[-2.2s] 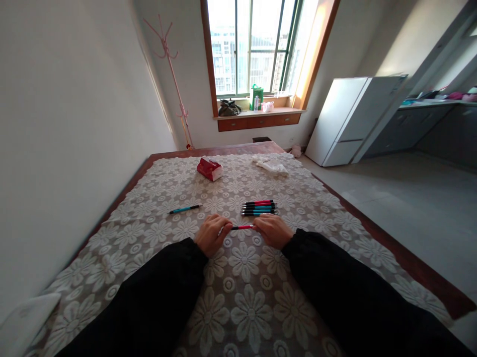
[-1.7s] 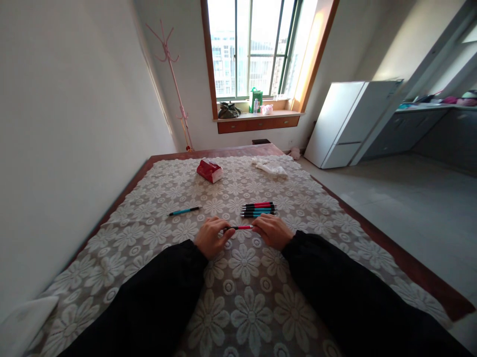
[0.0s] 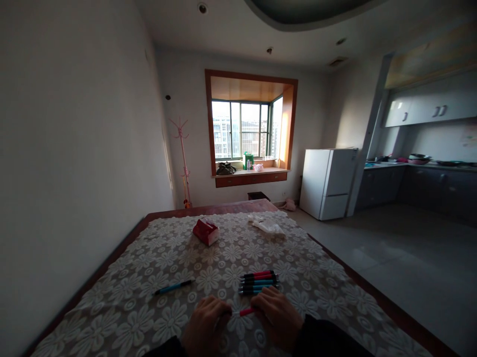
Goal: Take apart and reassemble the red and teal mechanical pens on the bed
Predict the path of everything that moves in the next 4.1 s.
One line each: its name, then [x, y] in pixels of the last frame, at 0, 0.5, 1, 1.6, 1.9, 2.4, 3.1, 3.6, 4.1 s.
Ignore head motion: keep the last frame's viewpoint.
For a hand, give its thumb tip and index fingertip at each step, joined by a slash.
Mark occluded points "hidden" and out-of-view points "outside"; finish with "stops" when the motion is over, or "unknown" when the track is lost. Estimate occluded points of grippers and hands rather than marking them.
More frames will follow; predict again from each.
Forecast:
red pen barrel: [248, 310] [255, 299] [257, 311] [255, 313] [255, 312] [251, 317] [259, 312] [255, 310] [257, 306]
black pen grip section: [227, 314] hidden hidden [225, 313] [218, 307] [224, 317] [226, 320] hidden hidden
thin white pen refill: hidden [239, 304] [241, 314] [240, 313] [237, 310] [238, 322] [247, 320] stops
left hand: [228, 317]/[231, 320] [219, 309]/[230, 310] [224, 316]/[237, 312] [228, 317]/[234, 308] [221, 308]/[225, 301] [229, 321]/[234, 319] [220, 324]/[230, 317] [224, 317]/[236, 315] [222, 318]/[236, 321]
right hand: [257, 309]/[254, 314] [265, 300]/[261, 300] [251, 318]/[249, 301] [255, 310]/[257, 313] [259, 308]/[258, 310] [256, 323]/[257, 321] [265, 312]/[259, 312] [258, 307]/[256, 311] [262, 304]/[258, 308]

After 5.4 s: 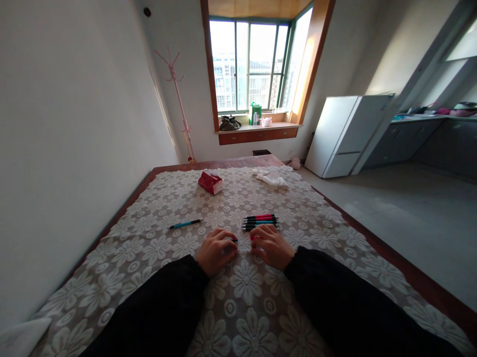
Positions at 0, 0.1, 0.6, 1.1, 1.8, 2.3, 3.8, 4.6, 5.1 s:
black pen grip section: [232, 241] [232, 240] [229, 241] [233, 244] [235, 247] [234, 247] [233, 246] [234, 251] [234, 250]
right hand: [251, 250]/[252, 248] [249, 252]/[250, 250] [257, 240]/[257, 241] [253, 244]/[253, 243] [252, 243]/[252, 243] [249, 246]/[252, 250] [252, 246]/[254, 252] [253, 256]/[247, 259] [252, 256]/[247, 259]

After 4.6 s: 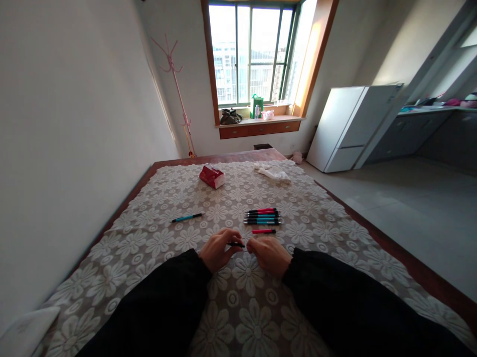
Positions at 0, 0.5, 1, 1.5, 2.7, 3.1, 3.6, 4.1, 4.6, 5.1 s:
black pen grip section: [236, 244] [236, 244] [237, 241] [238, 243] [240, 242] [240, 241] [235, 237] [234, 237] [230, 236] [230, 241]
left hand: [240, 248]/[240, 240] [241, 248]/[239, 242] [241, 246]/[240, 240] [243, 248]/[242, 244] [243, 246]/[240, 245] [241, 244]/[239, 243] [234, 238]/[237, 238] [232, 239]/[235, 237] [231, 241]/[237, 235] [239, 243]/[240, 244]
right hand: [256, 249]/[250, 252] [254, 249]/[249, 252] [254, 246]/[250, 250] [245, 248]/[245, 244] [249, 245]/[251, 249] [250, 244]/[251, 247] [258, 242]/[257, 242] [258, 244]/[257, 244] [256, 243]/[255, 244] [254, 245]/[253, 245]

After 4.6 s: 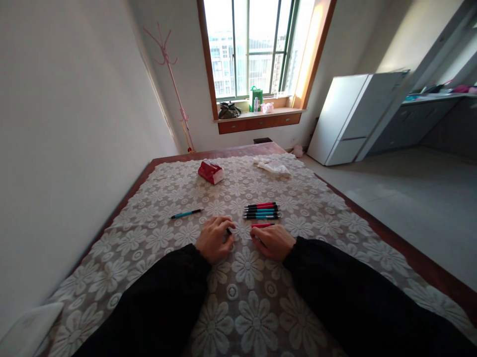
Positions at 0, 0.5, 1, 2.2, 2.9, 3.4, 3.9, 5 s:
black pen grip section: [229, 231] [229, 235] [231, 235] hidden [233, 231] [238, 234] [240, 236] [235, 229]
left hand: [231, 236]/[236, 229] [238, 238]/[239, 238] [237, 238]/[239, 238] [243, 240]/[243, 241] [230, 234]/[236, 232] [235, 236]/[241, 235] [240, 239]/[243, 235] [234, 233]/[241, 228]
right hand: [255, 237]/[255, 238] [253, 239]/[253, 239] [253, 238]/[253, 239] [247, 242]/[246, 240] [252, 237]/[252, 237] [252, 237]/[252, 237] [255, 235]/[250, 232] [262, 219]/[257, 220]

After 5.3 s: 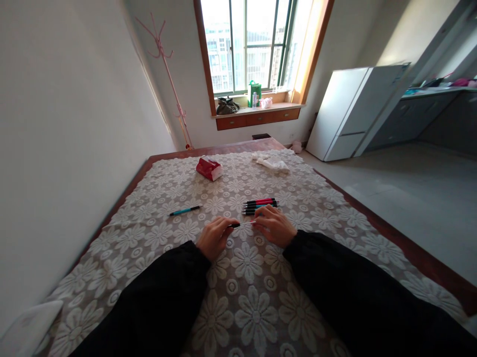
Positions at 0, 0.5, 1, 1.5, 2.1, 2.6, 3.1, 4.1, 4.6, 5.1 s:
right hand: [255, 225]/[253, 226] [255, 226]/[253, 227] [256, 222]/[255, 224] [257, 222]/[256, 224] [254, 222]/[254, 223] [253, 223]/[254, 226] [254, 224]/[253, 224] [254, 225]/[251, 218] [260, 220]/[259, 221] [263, 216]/[263, 218]

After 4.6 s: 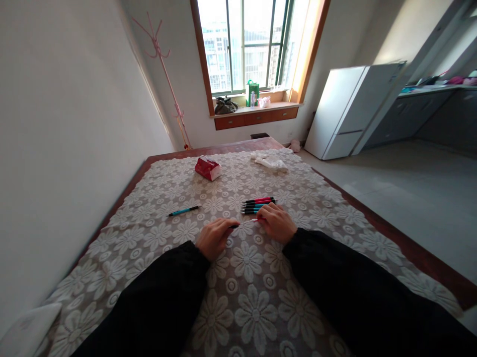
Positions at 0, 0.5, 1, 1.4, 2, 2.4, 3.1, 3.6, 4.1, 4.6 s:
red pen barrel: [260, 218] [262, 215] [261, 217] [260, 217] [261, 217] [264, 229] [262, 223] [261, 227] [265, 220] [268, 218]
right hand: [259, 219]/[258, 220] [262, 215]/[261, 217] [259, 217]/[260, 219] [260, 217]/[260, 219] [261, 218]/[260, 219] [261, 238]/[260, 233] [252, 226]/[251, 225] [256, 230]/[254, 227] [260, 223]/[254, 219] [255, 219]/[253, 217]

